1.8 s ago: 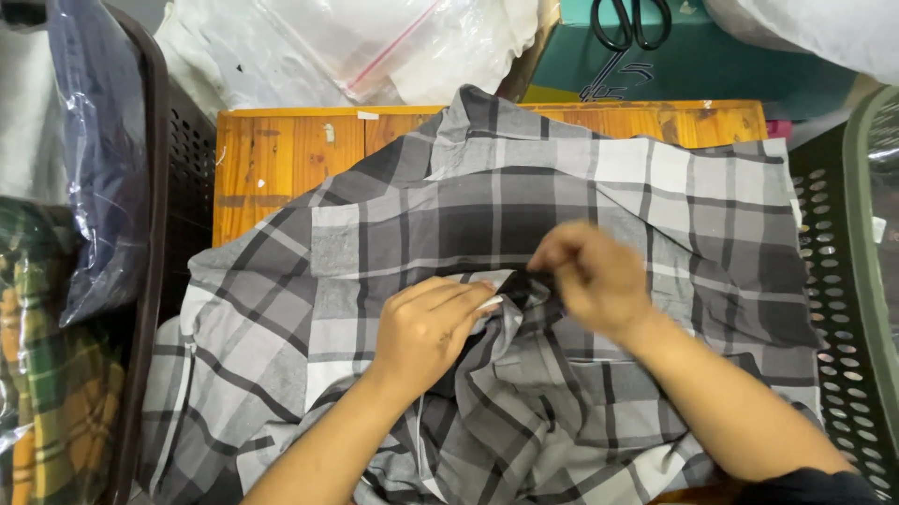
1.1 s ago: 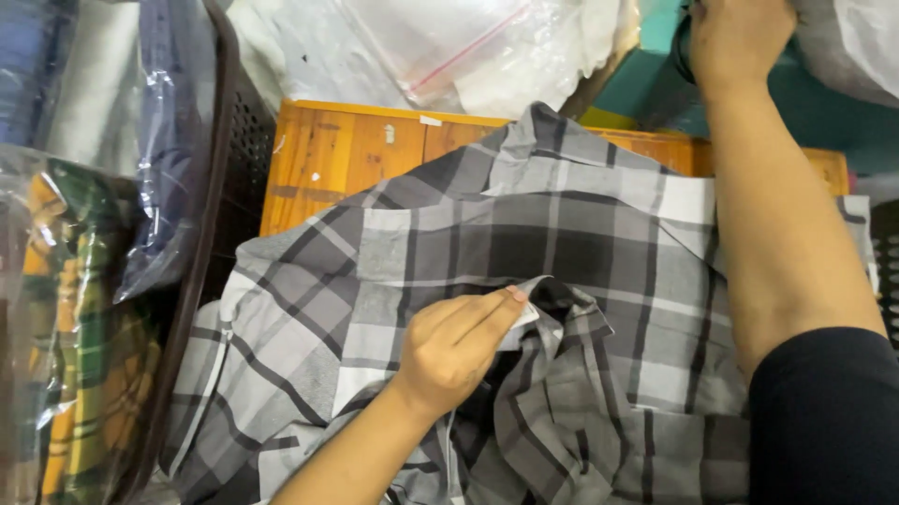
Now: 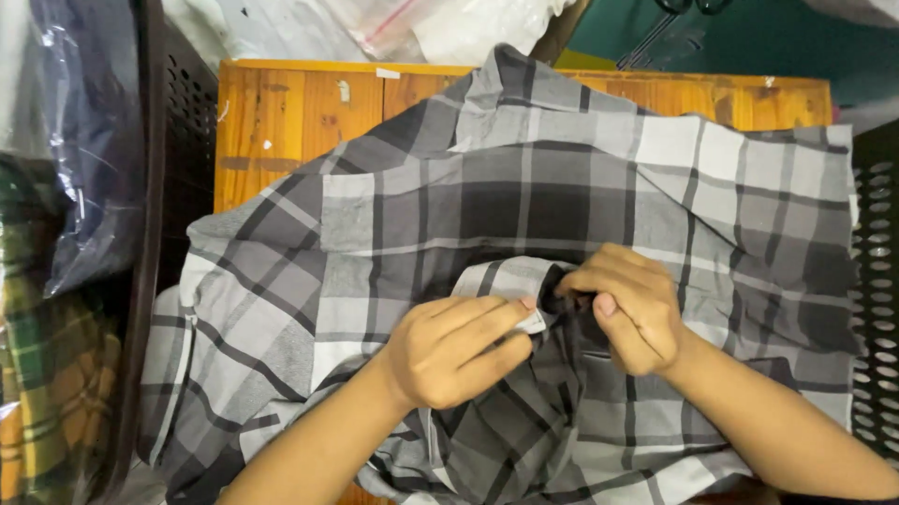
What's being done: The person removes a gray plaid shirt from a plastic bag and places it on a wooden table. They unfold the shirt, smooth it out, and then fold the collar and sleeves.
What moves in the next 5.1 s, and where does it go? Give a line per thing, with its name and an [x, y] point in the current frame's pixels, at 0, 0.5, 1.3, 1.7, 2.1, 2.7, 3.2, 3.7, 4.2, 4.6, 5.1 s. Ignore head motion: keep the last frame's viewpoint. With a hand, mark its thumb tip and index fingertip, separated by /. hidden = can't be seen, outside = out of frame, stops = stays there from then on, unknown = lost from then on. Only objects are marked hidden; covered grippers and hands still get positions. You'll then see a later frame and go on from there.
gray plaid shirt: [506, 283] [524, 277] [529, 278] [531, 280] [535, 280] [536, 281] [534, 284] [535, 286] [533, 290] [530, 291] [536, 285]
small black thread snips: [579, 300] [563, 315] [557, 323] [557, 324] [559, 323] [564, 319] [615, 351] [671, 267] [610, 369] [630, 357] [566, 332]
left hand: [522, 341]/[534, 340] [534, 334]/[525, 350] [539, 341]/[532, 352] [540, 341]/[533, 351] [545, 337]/[535, 351] [546, 344]/[535, 353] [542, 340]/[532, 350] [547, 343]/[537, 353] [542, 349]/[536, 355] [536, 344]/[540, 344] [544, 346]/[545, 352]
right hand: [602, 297]/[556, 289] [580, 315]/[563, 311] [572, 325]/[562, 322] [571, 325]/[568, 323] [572, 323]/[576, 322] [581, 318]/[576, 320] [557, 333]/[551, 322] [646, 272]/[629, 276] [554, 342]/[549, 327] [596, 381]/[586, 331] [579, 341]/[560, 322]

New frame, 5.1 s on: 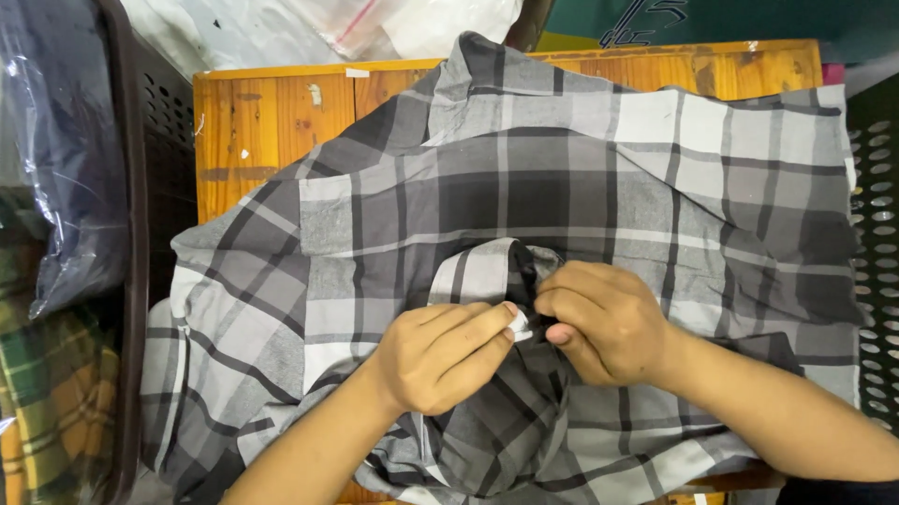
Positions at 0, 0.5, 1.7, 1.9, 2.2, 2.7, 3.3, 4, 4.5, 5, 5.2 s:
small black thread snips: [541, 320] [535, 314] [570, 309] [587, 339] [588, 340] [586, 352] [586, 313] [591, 302] [584, 306] [558, 316] [549, 312]
left hand: [509, 335]/[515, 341] [513, 326]/[501, 339] [507, 325]/[505, 333] [500, 328]/[509, 326] [506, 322]/[505, 332] [510, 318]/[501, 337] [526, 322]/[520, 303] [538, 323]/[526, 301] [525, 319]/[524, 304] [530, 328]/[533, 323] [533, 330]/[542, 326]
right hand: [550, 328]/[537, 310] [544, 326]/[551, 311] [591, 336]/[544, 302] [538, 376]/[521, 310] [523, 325]/[536, 325] [526, 342]/[531, 334] [523, 311]/[526, 295] [527, 318]/[540, 312] [529, 322]/[536, 300] [567, 300]/[556, 320] [557, 291]/[567, 323]

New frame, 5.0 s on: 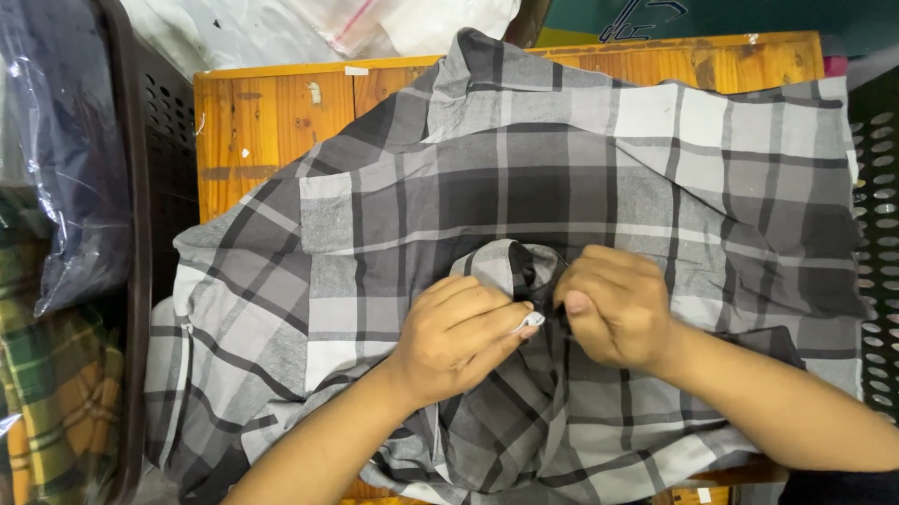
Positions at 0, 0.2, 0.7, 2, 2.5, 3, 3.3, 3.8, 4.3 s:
right hand: [566, 292]/[556, 313] [556, 284]/[567, 316] [548, 282]/[575, 321] [548, 277]/[569, 320] [563, 266]/[568, 312] [553, 276]/[574, 319] [549, 274]/[572, 320] [550, 275]/[572, 320] [556, 268]/[577, 317]

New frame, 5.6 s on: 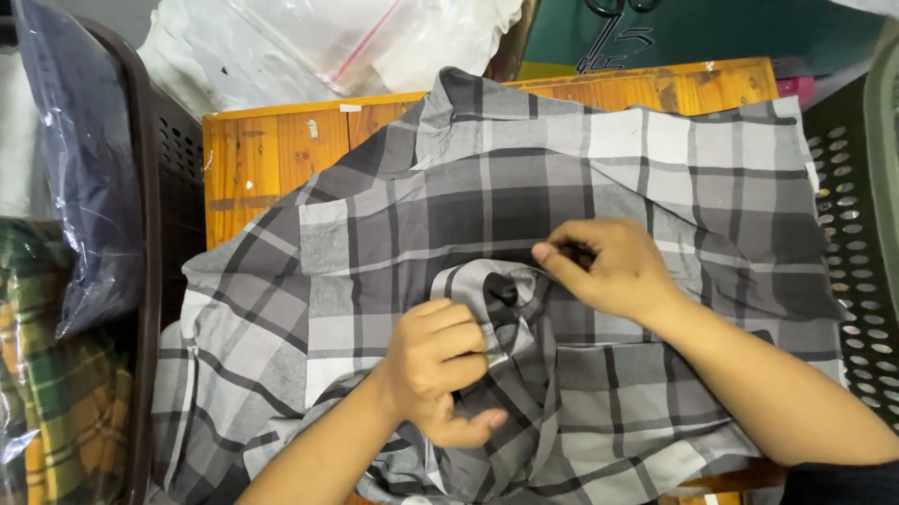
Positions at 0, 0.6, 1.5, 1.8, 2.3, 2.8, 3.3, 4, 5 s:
small black thread snips: [577, 254] [572, 253] [571, 295] [562, 299] [554, 296] [552, 320] [552, 324] [516, 320] [511, 322]
left hand: [505, 406]/[457, 378] [483, 309]/[482, 297] [501, 316]/[495, 310] [500, 320]/[498, 304] [490, 297]/[500, 306] [494, 299]/[490, 313] [497, 305]/[495, 317] [499, 323]/[508, 322] [498, 318]/[510, 326]
right hand: [538, 252]/[546, 261] [536, 252]/[532, 260] [532, 289]/[521, 307] [523, 294]/[521, 312] [512, 294]/[512, 280] [514, 297]/[505, 297] [522, 298]/[516, 293] [517, 326]/[509, 297] [507, 329]/[507, 309]

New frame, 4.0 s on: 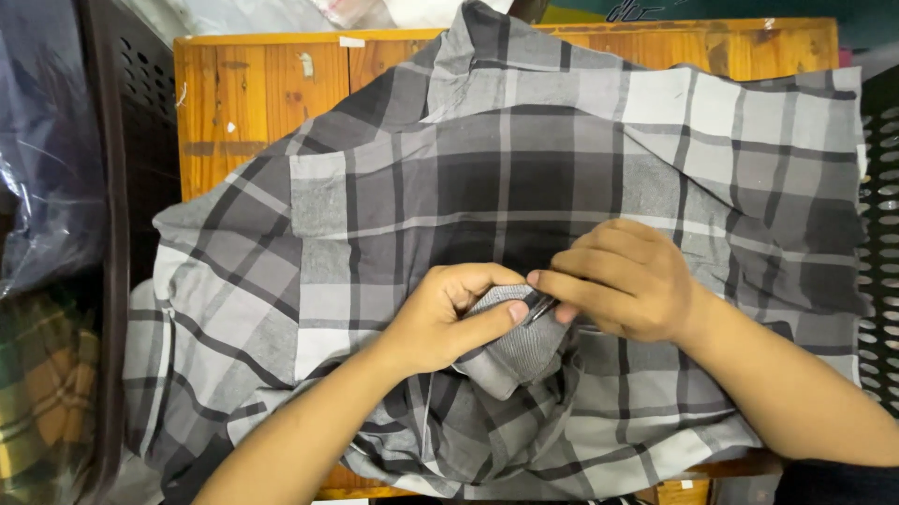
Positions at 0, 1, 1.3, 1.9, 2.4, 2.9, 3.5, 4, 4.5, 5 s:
small black thread snips: [544, 307] [538, 310] [538, 309] [539, 307] [538, 307] [539, 306] [539, 305] [542, 304] [587, 274] [599, 271]
left hand: [522, 308]/[532, 307] [521, 303]/[533, 312] [521, 305]/[533, 313] [518, 302]/[530, 310] [517, 301]/[529, 310] [516, 297]/[528, 306] [516, 297]/[527, 305] [517, 298]/[528, 305] [514, 290]/[521, 296] [514, 283]/[512, 302]
right hand: [545, 315]/[537, 280] [534, 318]/[534, 295] [537, 315]/[537, 293] [538, 312]/[538, 293] [536, 314]/[538, 295] [533, 310]/[537, 290] [535, 307]/[537, 288] [539, 305]/[541, 288] [547, 330]/[541, 273] [551, 265]/[534, 285]

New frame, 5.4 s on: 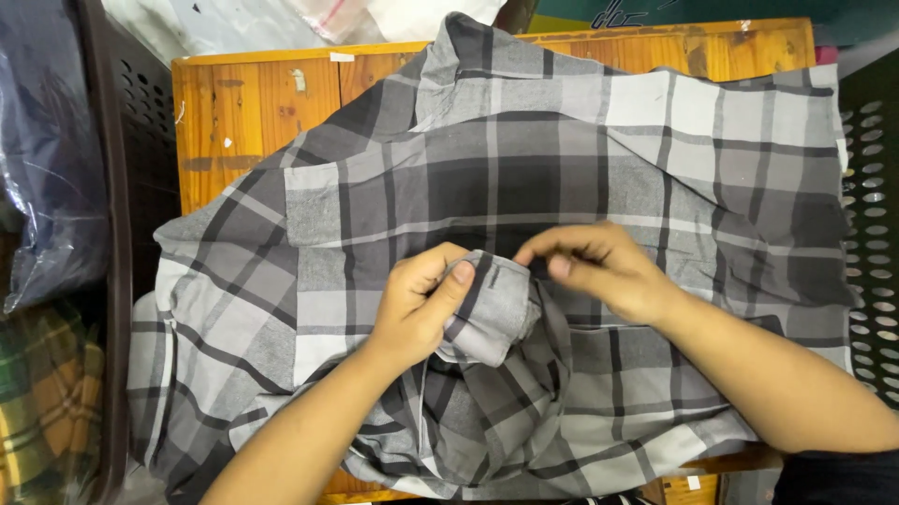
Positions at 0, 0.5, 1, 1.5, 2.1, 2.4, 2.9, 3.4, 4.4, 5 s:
gray plaid shirt: [493, 267] [494, 265] [495, 265] [495, 266] [492, 269] [493, 266] [494, 267] [492, 271] [478, 307] [471, 314]
small black thread snips: [586, 258] [596, 265] [643, 211] [608, 248] [639, 284] [638, 282] hidden hidden [613, 342] hidden
left hand: [468, 254]/[484, 283] [471, 251]/[486, 275] [497, 290]/[482, 219] [478, 283]/[457, 212] [463, 267]/[433, 287] [467, 269]/[432, 289] [469, 268]/[434, 283] [421, 251]/[446, 216] [455, 333]/[459, 276] [444, 320]/[431, 353]
right hand: [545, 262]/[523, 265] [550, 292]/[549, 293] [580, 210]/[590, 221] [539, 279]/[556, 246] [552, 314]/[556, 340] [550, 316]/[551, 338] [553, 315]/[540, 324] [558, 364]/[557, 358] [547, 334]/[554, 334] [539, 375]/[565, 392]

